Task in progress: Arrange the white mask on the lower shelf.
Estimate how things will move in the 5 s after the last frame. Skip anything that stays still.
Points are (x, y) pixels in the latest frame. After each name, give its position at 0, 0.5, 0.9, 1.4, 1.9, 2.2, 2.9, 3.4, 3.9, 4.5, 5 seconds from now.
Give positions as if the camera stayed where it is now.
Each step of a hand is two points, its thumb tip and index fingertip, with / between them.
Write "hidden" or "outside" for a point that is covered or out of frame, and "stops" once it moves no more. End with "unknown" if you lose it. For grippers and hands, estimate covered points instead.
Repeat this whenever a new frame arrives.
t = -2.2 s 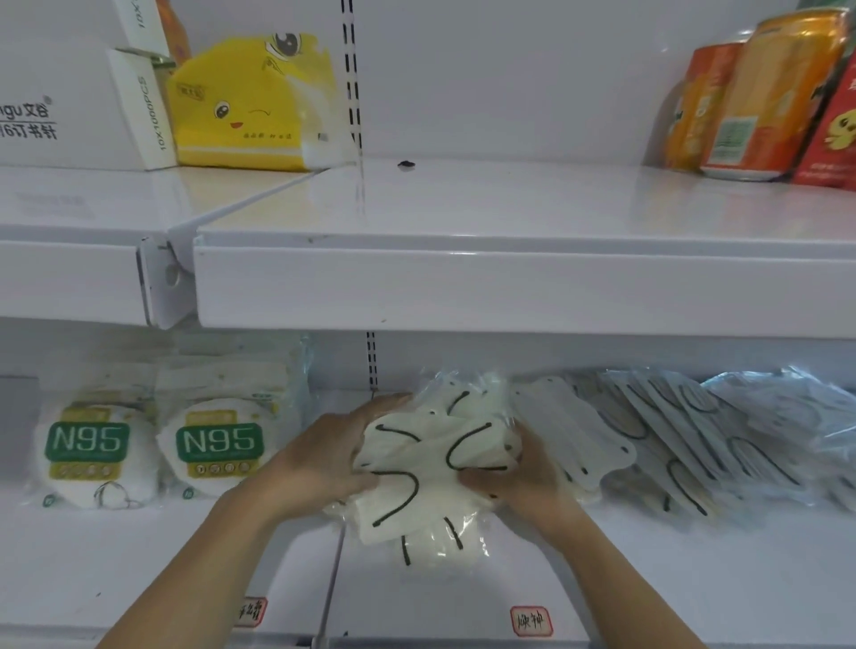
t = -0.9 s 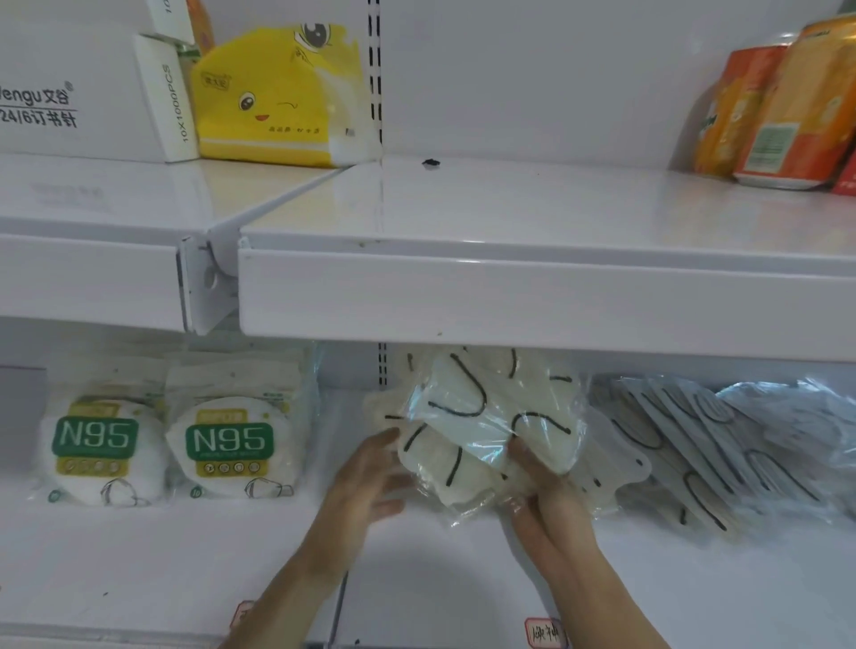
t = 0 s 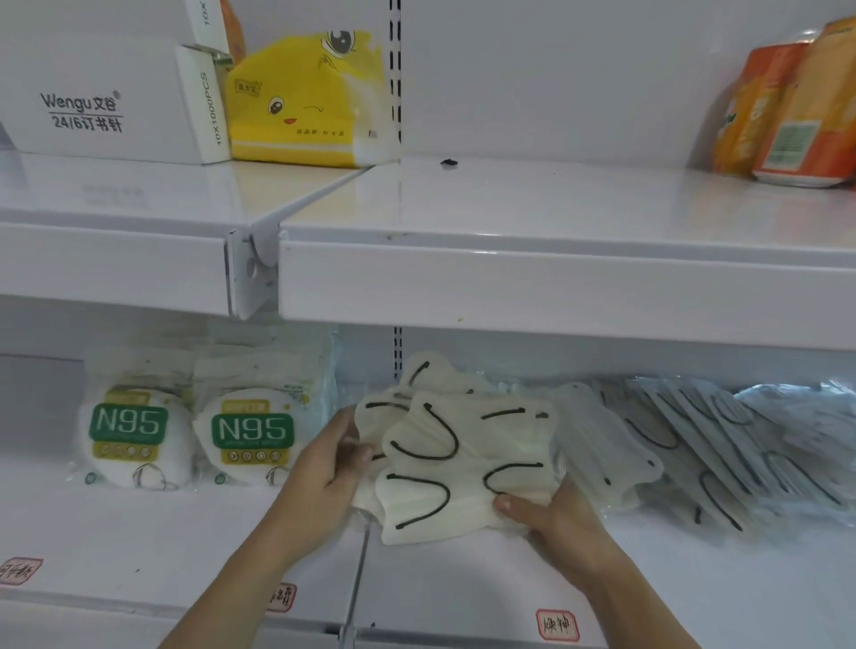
stack of wrapped white masks with black ear loops: (457, 459) (438, 469) (467, 442) (446, 467) (439, 486) (434, 505) (392, 512) (404, 484) (437, 436) stops
stack of wrapped white masks with black ear loops: hidden hidden hidden (492, 428) (492, 428) (492, 428) (492, 428) (448, 410) (592, 424) (591, 434) (575, 423)
left hand: (367, 445)/(381, 414) (346, 418)/(363, 411) (404, 528)/(343, 407) (384, 509)/(366, 408) (367, 510)/(362, 449) (357, 537)/(372, 470) (343, 546)/(326, 476) (349, 519)/(335, 460) (400, 461)/(383, 412) stops
right hand: (494, 512)/(489, 470) (480, 517)/(485, 479) (512, 480)/(512, 443) (495, 517)/(494, 477) (497, 510)/(507, 455) (501, 526)/(503, 471) (508, 417)/(477, 378) (471, 422)/(464, 392) (621, 367)/(625, 349) (638, 385)/(673, 383) (663, 419)/(663, 430)

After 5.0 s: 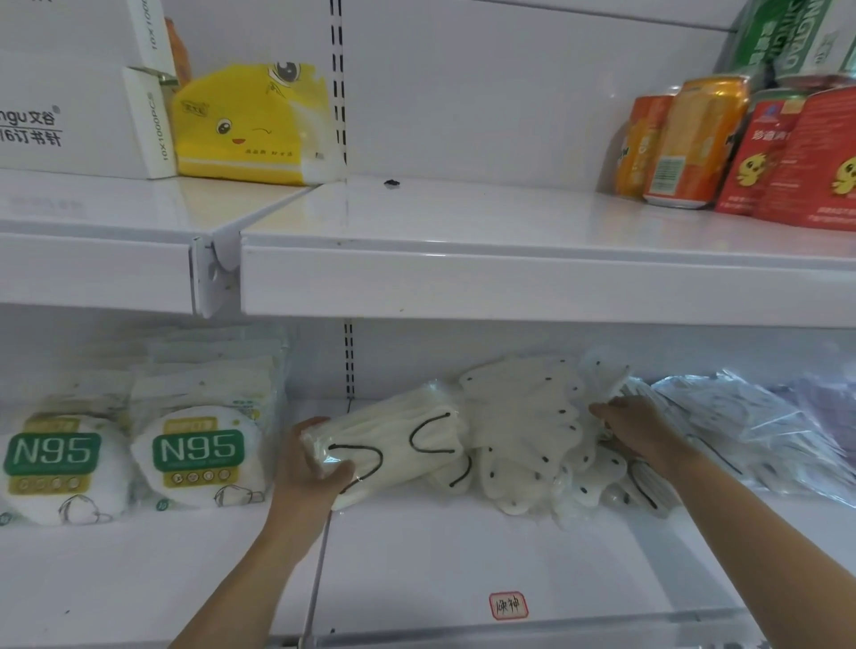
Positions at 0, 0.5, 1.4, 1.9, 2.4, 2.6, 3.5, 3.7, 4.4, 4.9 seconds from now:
stack of wrapped white masks with black ear loops: (385, 444) (412, 445) (352, 396) (368, 392) (359, 392) stops
stack of wrapped white masks with black ear loops: (524, 428) (524, 428) (524, 428) (524, 428) (524, 428) (524, 428) (514, 415) (489, 415) (470, 466) (443, 474)
left hand: (355, 471)/(333, 425) (358, 465)/(356, 414) (350, 522)/(355, 497) (364, 459)/(365, 440) (362, 457)/(366, 440) (364, 458)/(374, 431) (463, 456)/(474, 433) (502, 445)/(465, 408) (448, 478)/(439, 473) (450, 454)/(442, 459)
right hand: (592, 411)/(592, 420) (456, 453)/(457, 390) (357, 400)/(350, 360) (407, 392)/(428, 378) (401, 400)/(435, 365) (458, 435)/(456, 394) (525, 405)/(543, 412) (505, 429)/(506, 409) (465, 499)/(458, 476) (473, 501)/(461, 467)

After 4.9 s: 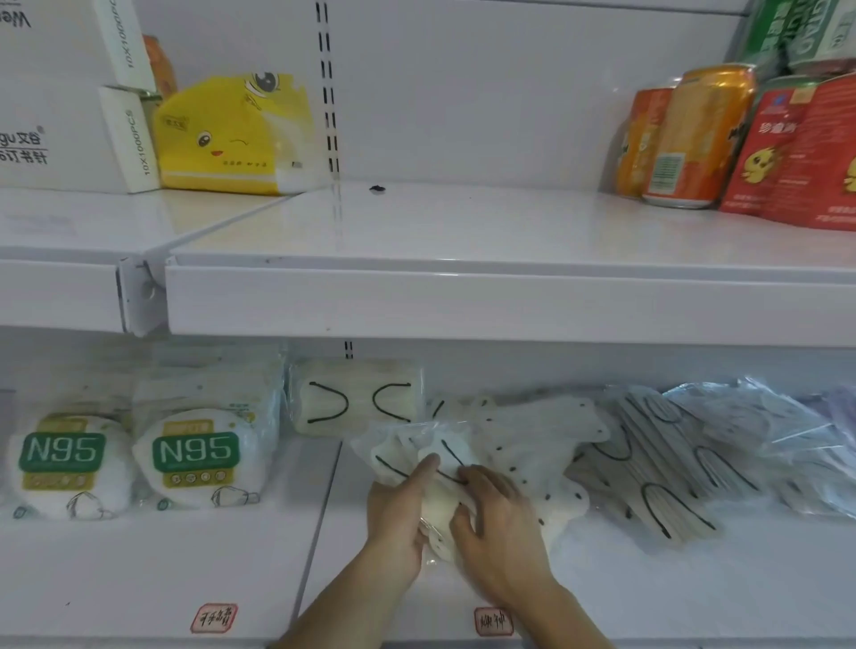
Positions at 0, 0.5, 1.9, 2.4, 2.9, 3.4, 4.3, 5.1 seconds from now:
stack of wrapped white masks with black ear loops: (435, 482) (403, 482) (356, 489) (355, 490) (340, 494) (332, 506) (361, 511) (378, 497)
left hand: (441, 462)/(435, 466) (392, 473)/(379, 456) (319, 526)/(304, 464) (319, 530)/(308, 443) (319, 530)/(308, 451) (316, 529)/(307, 446) (290, 540)/(309, 479) (306, 513)/(314, 460)
right hand: (463, 511)/(454, 475) (483, 466)/(486, 435) (420, 531)/(444, 481) (420, 507)/(460, 440) (392, 429)/(392, 419) (382, 463)/(410, 399) (421, 541)/(427, 479) (446, 521)/(448, 471)

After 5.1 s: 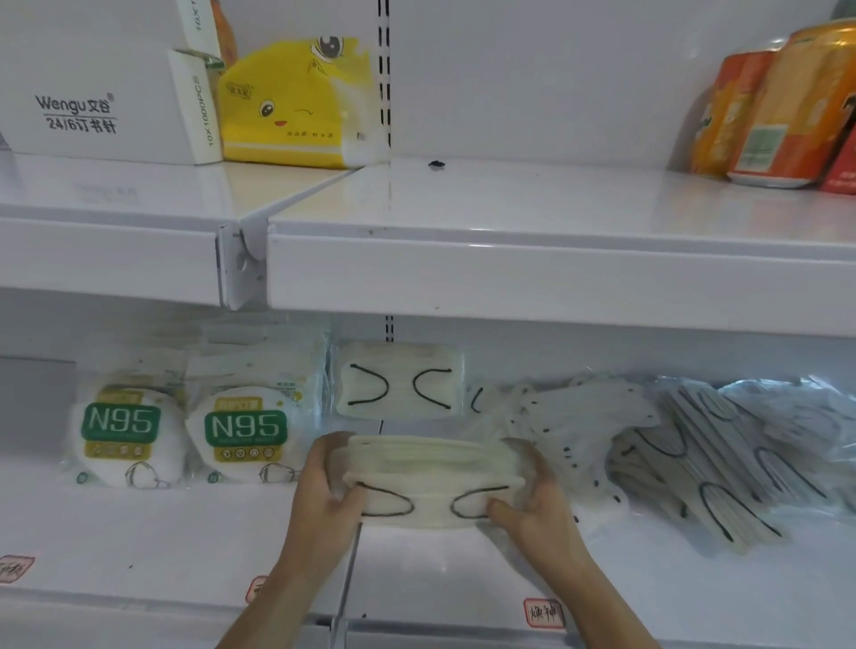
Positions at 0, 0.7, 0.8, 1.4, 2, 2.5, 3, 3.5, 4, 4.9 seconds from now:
stack of wrapped white masks with black ear loops: (428, 482) (420, 481) (422, 477) (406, 400) (397, 395) stops
bunch of wrapped white masks: (575, 435) (575, 435) (575, 435) (575, 435) (575, 435) (575, 435) (575, 435) (570, 429) (607, 433) (575, 462)
left hand: (353, 494)/(361, 442) (351, 493)/(354, 447) (351, 490)/(356, 446) (381, 481)/(385, 464) (383, 471)/(382, 456) (381, 466)/(380, 456) (388, 474)/(385, 475) (518, 436)/(491, 448) (599, 430)/(533, 403) (525, 456)/(505, 455)
right hand: (494, 510)/(498, 459) (479, 506)/(487, 459) (479, 501)/(486, 453) (449, 403)/(461, 380) (437, 403)/(470, 362) (442, 397)/(469, 364) (543, 479)/(537, 432) (571, 518)/(572, 476) (590, 530)/(576, 494) (610, 492)/(599, 488)

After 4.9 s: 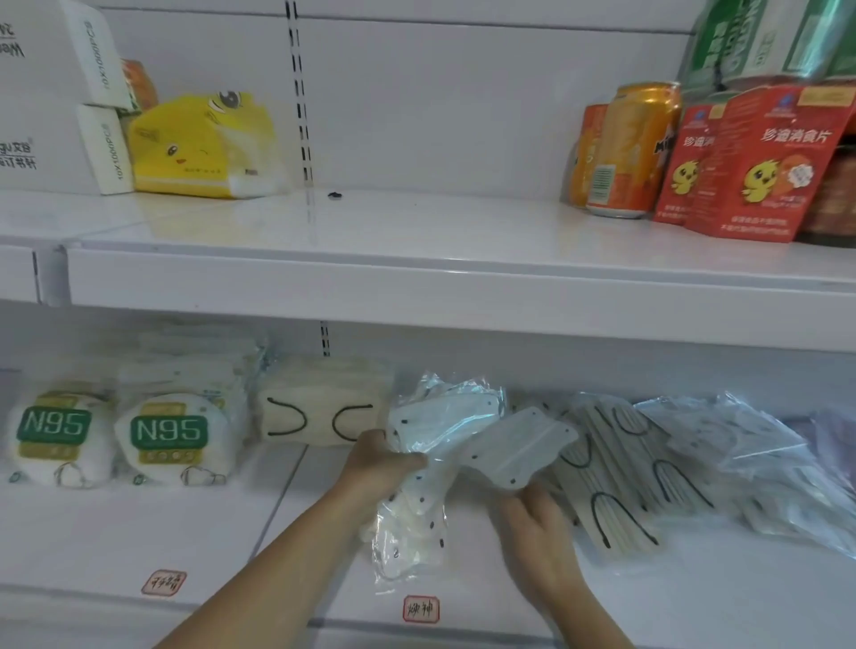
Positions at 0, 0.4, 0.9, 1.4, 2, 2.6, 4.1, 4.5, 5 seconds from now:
bunch of wrapped white masks: (448, 462) (444, 464) (415, 470) (391, 448) (330, 499) (323, 472) (306, 473) (304, 474) (308, 483)
left hand: (427, 461)/(411, 461) (427, 473)/(423, 464) (423, 480)/(429, 479) (385, 460)/(385, 434) (314, 526)/(347, 515) (297, 482)/(302, 423) (281, 492)/(264, 415) (280, 480)/(272, 420) (283, 507)/(274, 418)
right hand: (496, 495)/(493, 492) (573, 442)/(524, 461) (440, 505)/(443, 519) (400, 495)/(437, 478) (367, 508)/(392, 482) (373, 482)/(387, 447) (399, 452)/(404, 448) (360, 520)/(363, 502) (390, 464)/(373, 438)

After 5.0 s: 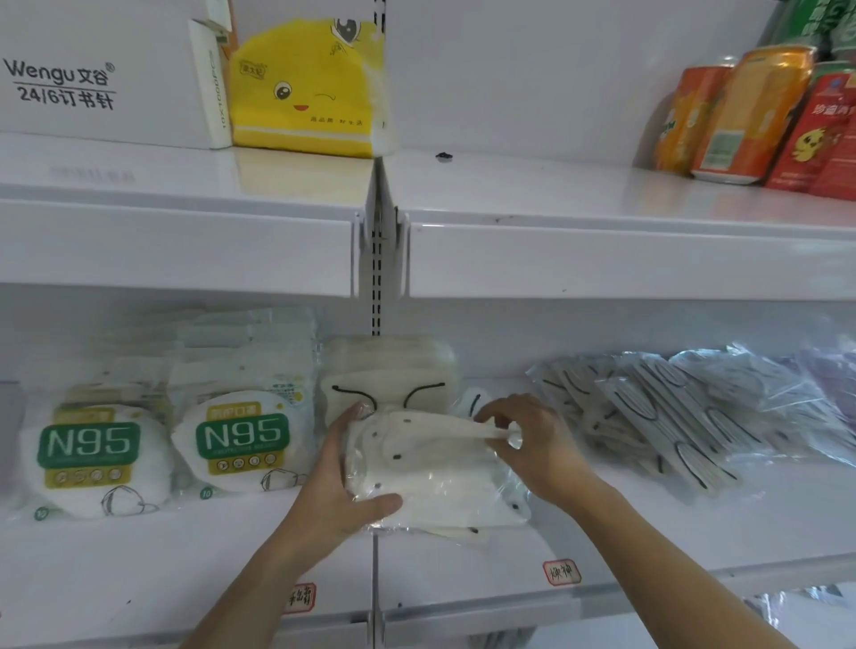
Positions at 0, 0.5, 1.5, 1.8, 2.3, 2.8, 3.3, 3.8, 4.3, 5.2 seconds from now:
left hand: (398, 499)/(368, 407) (396, 455)/(370, 399) (385, 501)/(385, 445) (387, 486)/(372, 450) (383, 507)/(366, 455) (388, 497)/(357, 454) (372, 473)/(363, 444) (339, 447)/(361, 422) (410, 474)/(372, 418) (371, 495)/(387, 445)
right hand: (492, 441)/(477, 416) (514, 514)/(482, 489) (487, 483)/(484, 422) (498, 469)/(502, 427) (501, 467)/(500, 429) (501, 463)/(502, 432) (496, 460)/(497, 434) (494, 449)/(497, 419) (490, 459)/(493, 436) (499, 475)/(494, 441)

